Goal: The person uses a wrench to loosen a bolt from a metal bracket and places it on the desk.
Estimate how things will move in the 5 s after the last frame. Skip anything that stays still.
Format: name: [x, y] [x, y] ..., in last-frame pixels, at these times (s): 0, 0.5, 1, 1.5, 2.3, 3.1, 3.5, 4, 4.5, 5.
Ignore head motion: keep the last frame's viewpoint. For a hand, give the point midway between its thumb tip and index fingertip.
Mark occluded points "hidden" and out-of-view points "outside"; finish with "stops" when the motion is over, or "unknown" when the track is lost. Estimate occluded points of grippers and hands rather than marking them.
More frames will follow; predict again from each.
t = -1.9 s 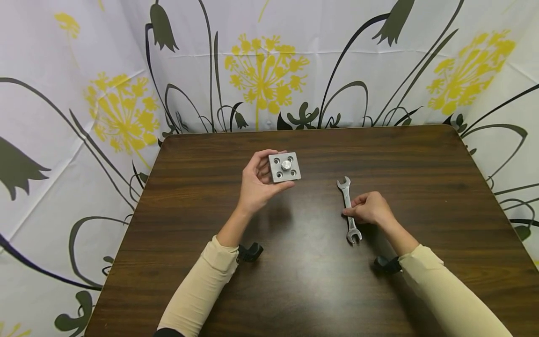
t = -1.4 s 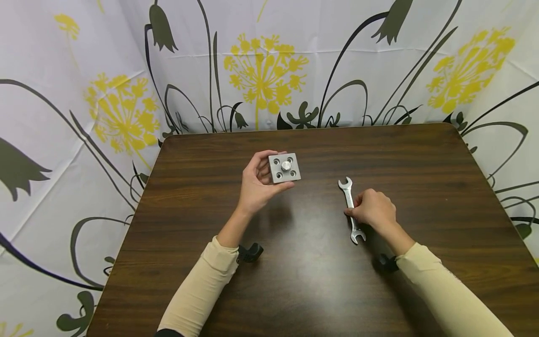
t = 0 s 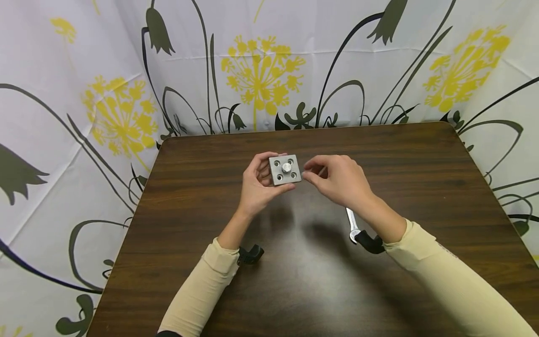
right hand: [293, 173] [272, 166] stops

